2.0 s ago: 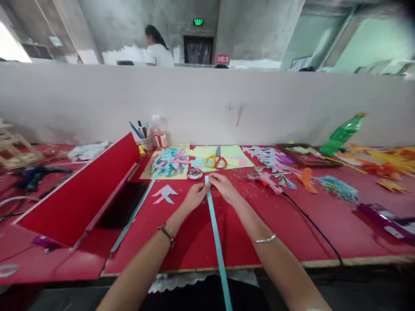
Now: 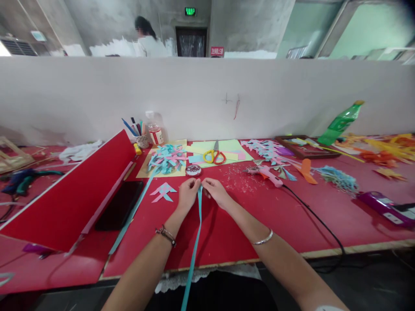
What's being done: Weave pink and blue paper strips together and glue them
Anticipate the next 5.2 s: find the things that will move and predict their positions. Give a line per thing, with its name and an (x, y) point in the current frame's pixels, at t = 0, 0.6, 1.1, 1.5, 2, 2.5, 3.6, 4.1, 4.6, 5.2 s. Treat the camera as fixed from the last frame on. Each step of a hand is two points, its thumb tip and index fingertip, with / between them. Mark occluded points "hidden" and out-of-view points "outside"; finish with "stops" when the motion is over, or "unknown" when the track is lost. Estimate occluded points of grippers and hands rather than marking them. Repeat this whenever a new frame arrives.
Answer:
light blue paper strip: (196, 246) (206, 241) (204, 240) (207, 241) (210, 234) (213, 230) (208, 230) (209, 228) (211, 221) (208, 217)
left hand: (200, 180)/(196, 189) (201, 180)/(203, 189) (202, 180)/(204, 190) (202, 180)/(204, 190) (202, 180)/(203, 188) (201, 179)/(204, 186) (202, 180)/(203, 191) (203, 181)/(204, 192) (205, 181)/(206, 191) (204, 181)/(206, 189)

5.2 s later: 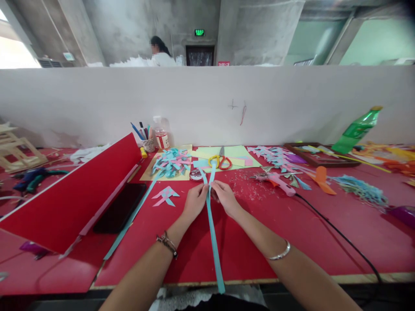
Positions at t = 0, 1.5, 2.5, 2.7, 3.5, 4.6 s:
light blue paper strip: (212, 225) (209, 215) (209, 210) (210, 208) (209, 206) (209, 199)

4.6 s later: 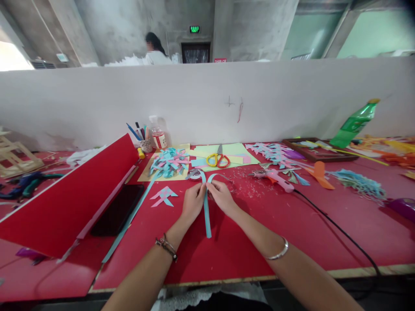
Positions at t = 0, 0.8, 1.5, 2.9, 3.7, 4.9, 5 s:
light blue paper strip: (207, 199) (208, 184) (210, 179) (209, 176) (206, 175) (200, 204) (202, 208)
light blue paper strip: (202, 175) (197, 173) (202, 176) (201, 175) (200, 178) (209, 188) (209, 188)
left hand: (207, 185)/(207, 195) (201, 182)/(202, 194) (206, 183)/(207, 194) (206, 184)/(205, 197) (204, 183)/(202, 196) (197, 179)/(199, 172) (203, 182)/(210, 179)
right hand: (207, 183)/(211, 192) (206, 183)/(211, 194) (208, 181)/(212, 192) (207, 183)/(210, 192) (206, 185)/(211, 194) (200, 217)/(207, 223) (203, 219)/(208, 224)

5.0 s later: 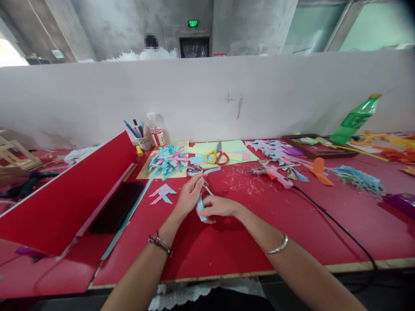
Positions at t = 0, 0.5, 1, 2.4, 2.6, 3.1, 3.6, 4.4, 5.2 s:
light blue paper strip: (200, 206) (210, 182) (210, 172) (210, 183) (212, 181) (208, 187) (207, 184) (209, 181) (202, 173)
left hand: (201, 179)/(208, 177) (203, 190)/(210, 187) (185, 174)/(190, 171) (209, 189)/(208, 195) (206, 188)/(207, 196) (205, 190)/(206, 193) (203, 184)/(203, 190) (197, 178)/(199, 181) (181, 172)/(181, 173)
right hand: (201, 216)/(206, 221) (221, 189)/(227, 199) (219, 176)/(225, 185) (216, 174)/(216, 173) (220, 171)/(219, 170) (208, 187)/(208, 190) (207, 184)/(207, 186) (208, 182)/(211, 186) (219, 169)/(220, 177)

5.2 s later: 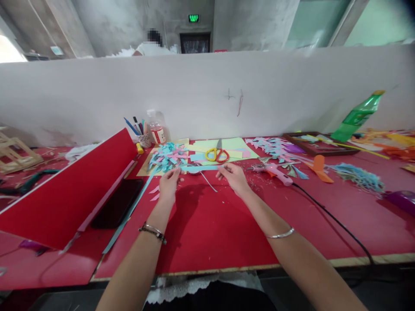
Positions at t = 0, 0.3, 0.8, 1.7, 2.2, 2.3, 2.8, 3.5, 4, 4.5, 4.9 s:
light blue paper strip: (201, 168) (202, 167) (203, 168) (192, 178) (190, 203) stops
light blue paper strip: (208, 182) (208, 182) (208, 182) (205, 175) (208, 180) (207, 175) (211, 169) (216, 173) (208, 181) stops
left hand: (181, 168)/(181, 170) (182, 168)/(182, 169) (182, 167)/(182, 168) (192, 181)/(194, 175) (203, 186)/(206, 182) (201, 182)/(202, 184) (207, 184)/(205, 193) (204, 183)/(209, 181) (190, 181)/(196, 173) unknown
right hand: (219, 166)/(220, 173) (224, 162)/(223, 173) (225, 162)/(225, 172) (205, 185)/(203, 180) (219, 168)/(215, 179) (223, 164)/(218, 173) (206, 181)/(200, 179) (220, 165)/(218, 166) (214, 171)/(211, 180) (212, 174)/(217, 182) (208, 177)/(207, 171)

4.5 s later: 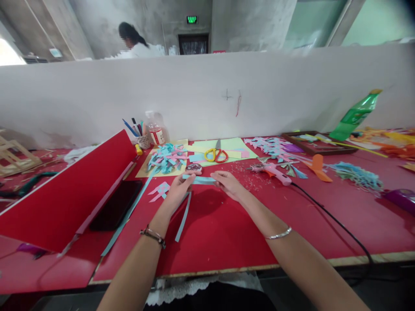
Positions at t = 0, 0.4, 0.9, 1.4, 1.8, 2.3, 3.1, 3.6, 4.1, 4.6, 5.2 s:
light blue paper strip: (204, 181) (205, 180) (199, 183) (202, 179) (202, 179) (202, 177) (196, 169) (197, 174) (198, 173) stops
right hand: (211, 174)/(216, 183) (207, 178)/(206, 172) (204, 183)/(206, 191) (205, 182)/(208, 188) (205, 181)/(211, 188) (206, 180)/(209, 185) (212, 173)/(212, 178) (209, 182)/(204, 169) (210, 176)/(210, 180) (214, 169)/(213, 176) (216, 168)/(221, 181)

